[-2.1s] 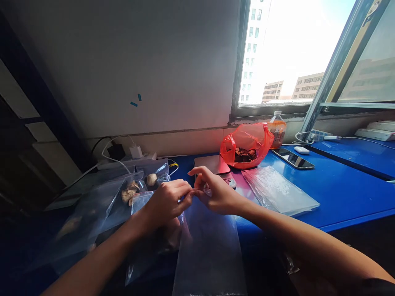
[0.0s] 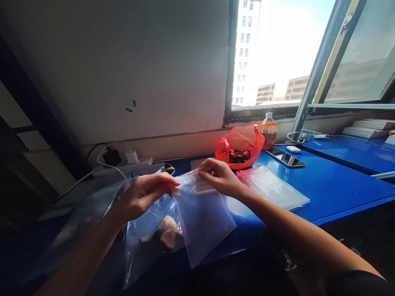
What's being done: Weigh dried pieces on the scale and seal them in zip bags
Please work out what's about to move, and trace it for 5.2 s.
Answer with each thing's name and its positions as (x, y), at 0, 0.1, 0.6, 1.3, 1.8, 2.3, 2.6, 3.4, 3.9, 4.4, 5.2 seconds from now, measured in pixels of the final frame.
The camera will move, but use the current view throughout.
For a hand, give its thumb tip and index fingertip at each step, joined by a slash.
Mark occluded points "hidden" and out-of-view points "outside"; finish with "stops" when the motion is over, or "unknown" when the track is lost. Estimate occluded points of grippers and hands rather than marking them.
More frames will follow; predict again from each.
empty clear zip bag: (202, 214) (203, 216) (202, 225) (207, 228) (204, 227) (204, 219) (207, 217) (208, 212) (208, 209) (207, 208) (215, 209)
left hand: (173, 188)/(178, 187) (172, 187)/(179, 187) (174, 180)/(177, 186) (175, 180)/(178, 191) (172, 181)/(175, 190) (179, 183)/(177, 195) (178, 187)/(181, 192) (181, 191)/(183, 195) (179, 186)/(181, 191) (176, 184)/(182, 188) (180, 191)/(184, 197)
right hand: (200, 174)/(202, 174) (199, 176)/(201, 176) (198, 181)/(199, 181) (197, 181)/(198, 182) (197, 180)/(199, 182) (198, 179)/(199, 181) (199, 176)/(201, 177) (201, 172)/(202, 174) (202, 170)/(203, 171) (202, 169)/(204, 171) (201, 174)/(204, 175)

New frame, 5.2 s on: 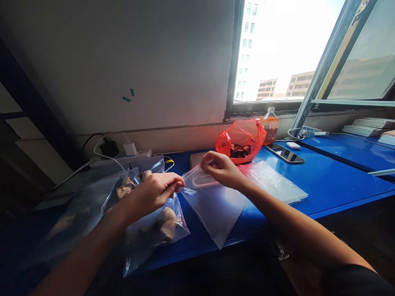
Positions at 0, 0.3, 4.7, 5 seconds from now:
right hand: (202, 167)/(204, 168) (201, 166)/(203, 168) (180, 218)/(180, 217) (179, 212)/(181, 216)

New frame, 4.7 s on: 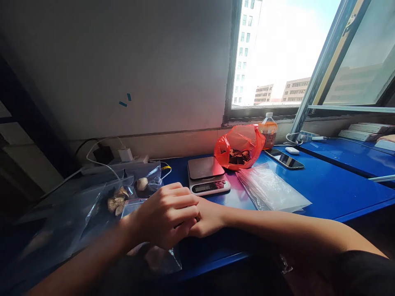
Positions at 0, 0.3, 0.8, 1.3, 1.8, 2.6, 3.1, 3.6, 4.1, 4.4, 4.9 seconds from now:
clear zip bag with three dried pieces: (147, 248) (147, 248) (157, 247) (163, 242) (168, 243) (183, 243) (183, 245) (186, 247) stops
right hand: (176, 233)/(177, 231) (175, 225)/(178, 229) (180, 210)/(176, 198) (193, 199)/(185, 190) (193, 198)/(185, 190) (190, 193)/(186, 198) (191, 197)/(191, 203) (189, 198)/(188, 204) (186, 204)/(185, 207) stops

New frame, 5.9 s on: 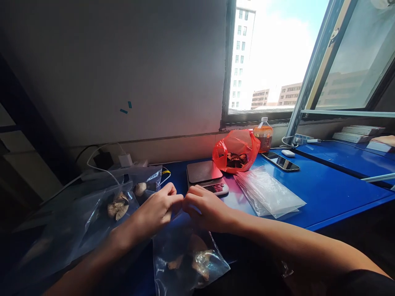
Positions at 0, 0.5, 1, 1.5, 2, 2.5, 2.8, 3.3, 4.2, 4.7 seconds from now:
clear zip bag with three dried pieces: (186, 251) (187, 252) (187, 251) (189, 254) (189, 255) (189, 254) (187, 261) (187, 264) (186, 259) (189, 255)
left hand: (175, 205)/(176, 214) (181, 202)/(182, 205) (187, 206)/(186, 213) (183, 207)/(179, 218) (183, 209)/(177, 221) (185, 208)/(177, 222) (183, 216)/(180, 227) (183, 221)/(175, 231) (185, 209)/(180, 217) (187, 204)/(176, 219)
right hand: (188, 208)/(187, 213) (187, 206)/(187, 210) (186, 206)/(186, 208) (186, 211)/(187, 209) (189, 212)/(187, 211) (186, 215)/(186, 210) (185, 220)/(185, 217) (187, 223)/(185, 224) (185, 211)/(187, 215) (188, 205)/(191, 207)

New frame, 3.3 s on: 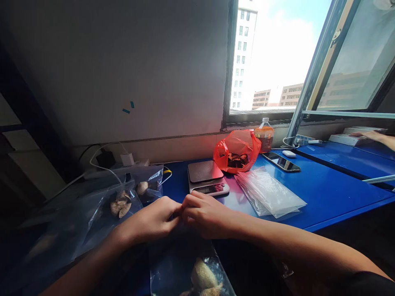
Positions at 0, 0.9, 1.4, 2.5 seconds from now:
clear zip bag with three dried pieces: (188, 261) (187, 257) (190, 252) (200, 239)
left hand: (184, 220)/(176, 229) (186, 207)/(182, 216) (188, 203)/(178, 218) (176, 192)/(169, 207)
right hand: (188, 222)/(186, 223) (186, 209)/(188, 213) (189, 204)/(192, 206) (198, 184)/(205, 187)

